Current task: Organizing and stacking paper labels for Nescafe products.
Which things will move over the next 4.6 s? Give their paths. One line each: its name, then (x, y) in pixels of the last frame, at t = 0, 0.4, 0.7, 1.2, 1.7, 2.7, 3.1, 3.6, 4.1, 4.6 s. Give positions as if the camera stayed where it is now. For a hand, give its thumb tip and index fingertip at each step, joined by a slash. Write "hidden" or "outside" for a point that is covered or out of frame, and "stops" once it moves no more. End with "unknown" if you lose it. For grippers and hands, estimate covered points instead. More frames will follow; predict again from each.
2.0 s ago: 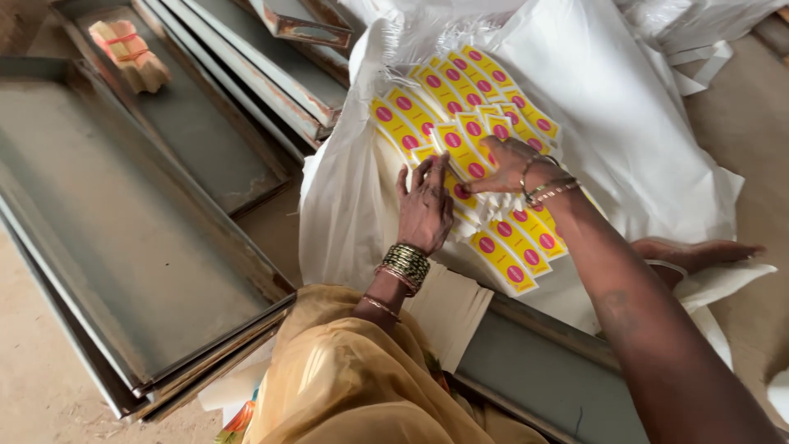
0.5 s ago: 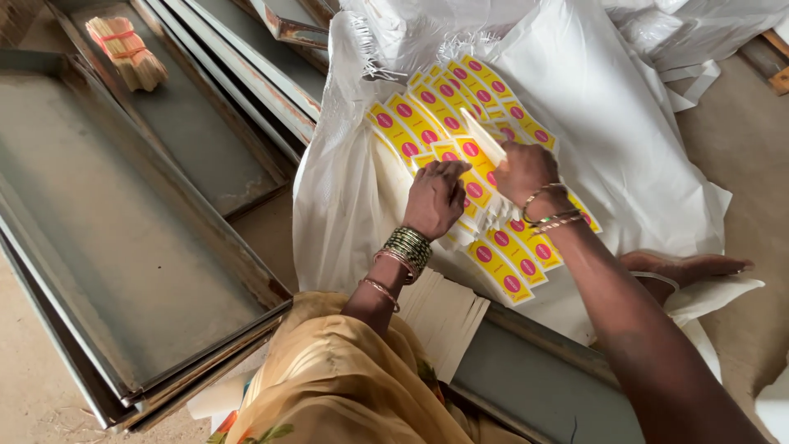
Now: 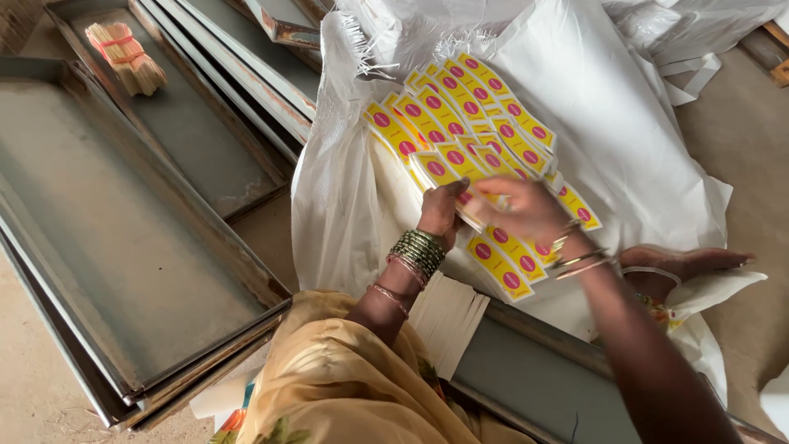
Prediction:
stack of yellow Nescafe labels: (459, 175) (472, 183) (477, 179) (480, 185) (463, 184) (479, 190) (478, 189) (471, 169) (481, 193) (484, 195)
left hand: (467, 175)/(474, 180) (460, 184)/(464, 182) (475, 184)/(471, 189) (473, 191)/(469, 195) (464, 195)/(462, 195) (468, 195)/(468, 191) (470, 197)/(471, 192) (486, 194)/(486, 193) (470, 194)/(474, 189) (476, 198)/(476, 192)
right hand: (492, 196)/(493, 184) (553, 170)/(544, 179) (540, 160)/(536, 159) (515, 176)/(534, 177) (562, 161)/(549, 160) (520, 177)/(512, 167) (506, 179)/(505, 167) (497, 186)/(516, 159) (524, 182)/(515, 179) (520, 189)/(519, 183)

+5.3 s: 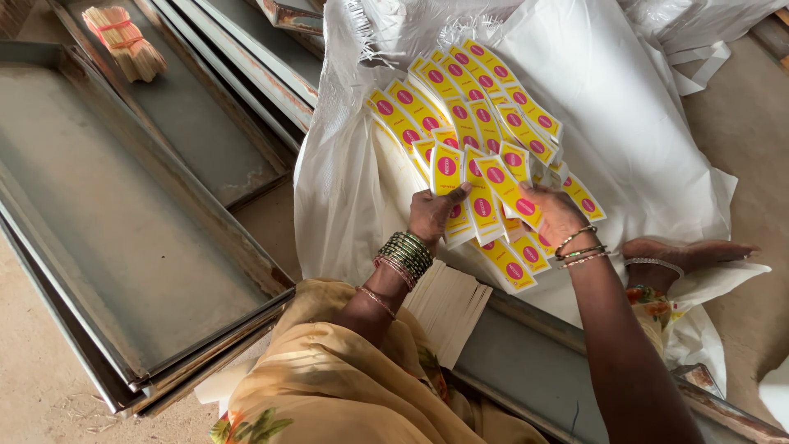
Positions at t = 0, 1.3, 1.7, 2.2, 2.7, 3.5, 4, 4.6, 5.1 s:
stack of yellow Nescafe labels: (478, 195) (478, 189) (443, 196) (448, 197) (473, 200) (471, 247) (460, 269) (489, 322) (482, 404)
single yellow Nescafe label: hidden hidden hidden hidden hidden hidden hidden (617, 218) (570, 208)
left hand: (470, 189)/(468, 190) (477, 199)/(474, 191) (446, 197)/(443, 192) (451, 199)/(449, 194) (456, 198)/(449, 208) (443, 244)/(459, 250) (460, 264)/(463, 263) (487, 328)/(494, 315) (504, 368)/(511, 356)
right hand: (523, 185)/(515, 187) (495, 190)/(510, 181) (533, 193)/(519, 185) (519, 188)/(496, 180) (474, 206)/(473, 196) (487, 246)/(474, 229) (502, 240)/(507, 230) (635, 218)/(630, 213) (526, 413)/(496, 373)

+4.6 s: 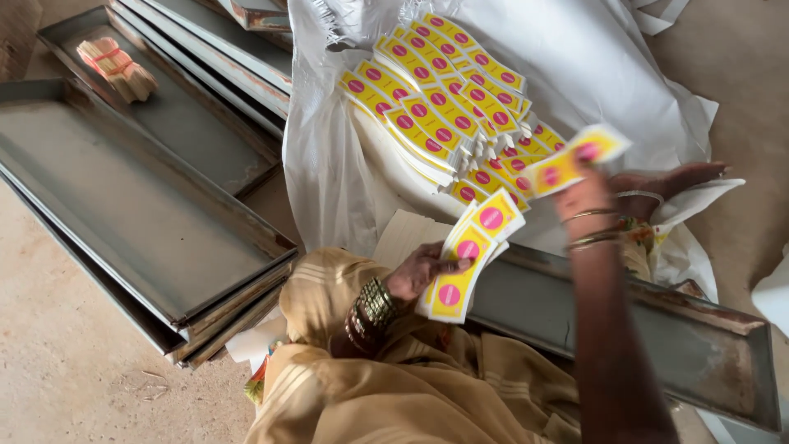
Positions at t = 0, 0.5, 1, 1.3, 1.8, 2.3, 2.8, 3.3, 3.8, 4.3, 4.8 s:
stack of yellow Nescafe labels: (464, 261) (471, 334) (493, 330) (506, 337) (501, 349) (506, 366) (537, 417) (593, 394) (621, 420) (657, 435) (641, 421)
single yellow Nescafe label: (572, 162) (529, 164) stops
left hand: (461, 265)/(469, 257) (485, 299)/(493, 293) (492, 335)/(501, 325) (507, 346)/(516, 329) (518, 350)/(522, 334) (503, 394)/(506, 370) (519, 423)/(518, 393) (572, 395)/(574, 370) (597, 421)/(605, 374) (632, 421)/(647, 405) (622, 417)/(638, 386)
right hand: (576, 151)/(573, 149) (508, 331)/(477, 302) (581, 273)/(573, 277) (560, 304)/(568, 313) (544, 303)/(528, 284) (520, 324)/(493, 306) (548, 442)/(535, 403) (614, 428)/(615, 404) outside/(666, 421) outside/(690, 440) outside/(679, 435)

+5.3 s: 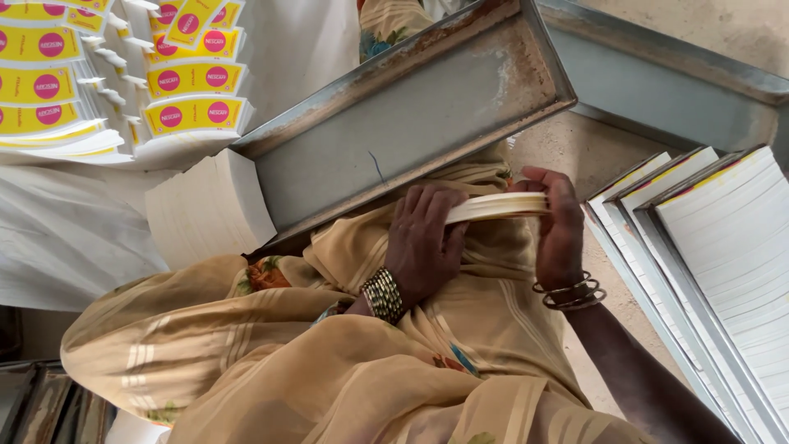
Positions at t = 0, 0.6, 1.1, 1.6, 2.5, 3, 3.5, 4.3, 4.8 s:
stack of yellow Nescafe labels: (496, 207) (479, 203) (494, 191) (467, 205) (463, 203) (466, 215) (475, 211) (464, 209) (453, 214)
left hand: (462, 225)/(461, 197) (457, 212)/(463, 180) (471, 201)/(473, 176) (436, 222)/(418, 194) (435, 227)/(423, 188) (427, 223)/(414, 199) (432, 227)/(434, 204) (426, 234)/(423, 201) (417, 234)/(421, 196)
right hand: (570, 185)/(536, 169) (467, 223)/(478, 173) (489, 207)/(497, 170) (494, 219)/(507, 176) (551, 202)/(510, 173) (478, 226)/(493, 187) (466, 229)/(478, 199) (446, 227)/(476, 163) (445, 234)/(459, 175)

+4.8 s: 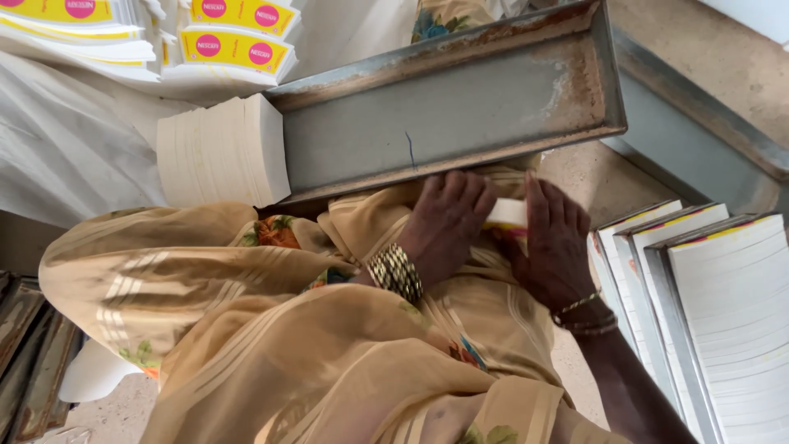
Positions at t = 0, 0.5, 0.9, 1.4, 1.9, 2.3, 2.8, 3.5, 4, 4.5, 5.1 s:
stack of yellow Nescafe labels: (505, 215) (506, 210) (499, 216) (475, 193) (309, 128) (282, 147) (283, 114) (283, 114) (283, 114) (283, 114) hidden
left hand: (475, 225)/(491, 188) (478, 223)/(469, 193) (460, 221)/(466, 190) (435, 204)/(455, 175) (122, 148)/(122, 143) (240, 157)/(215, 120) (162, 127)/(115, 89) outside outside outside outside
right hand: (498, 232)/(530, 177) (514, 232)/(529, 196) (516, 235)/(534, 202) (470, 229)/(487, 200) (299, 158)/(322, 133) (261, 191)/(295, 141) (247, 160)/(279, 106) outside outside outside outside

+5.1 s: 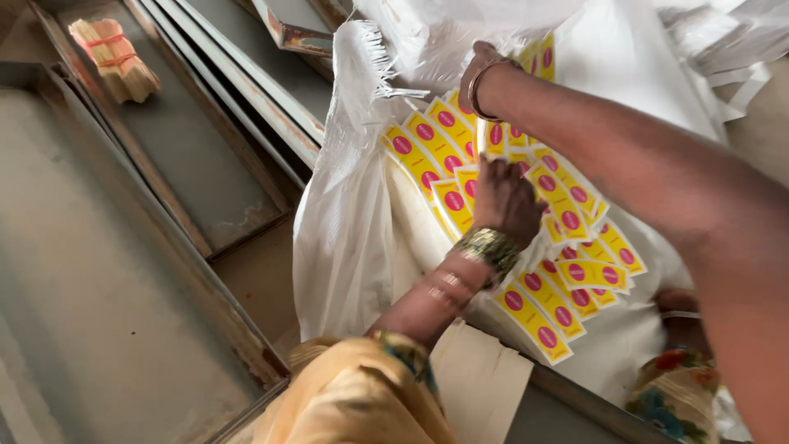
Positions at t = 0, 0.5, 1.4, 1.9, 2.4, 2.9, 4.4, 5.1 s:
stack of yellow Nescafe labels: (518, 92) (592, 105) (509, 115) (573, 140) (747, 118) (545, 412) outside outside
left hand: (547, 207)/(521, 187) (549, 219)/(552, 188) (549, 207)/(548, 174) (551, 209)/(551, 175) (537, 209)/(541, 179) outside outside outside
right hand: (517, 119)/(501, 109) (538, 158)/(532, 145) (534, 98)/(532, 93) (584, 171)/(591, 164) (744, 279)/(726, 244) outside outside outside

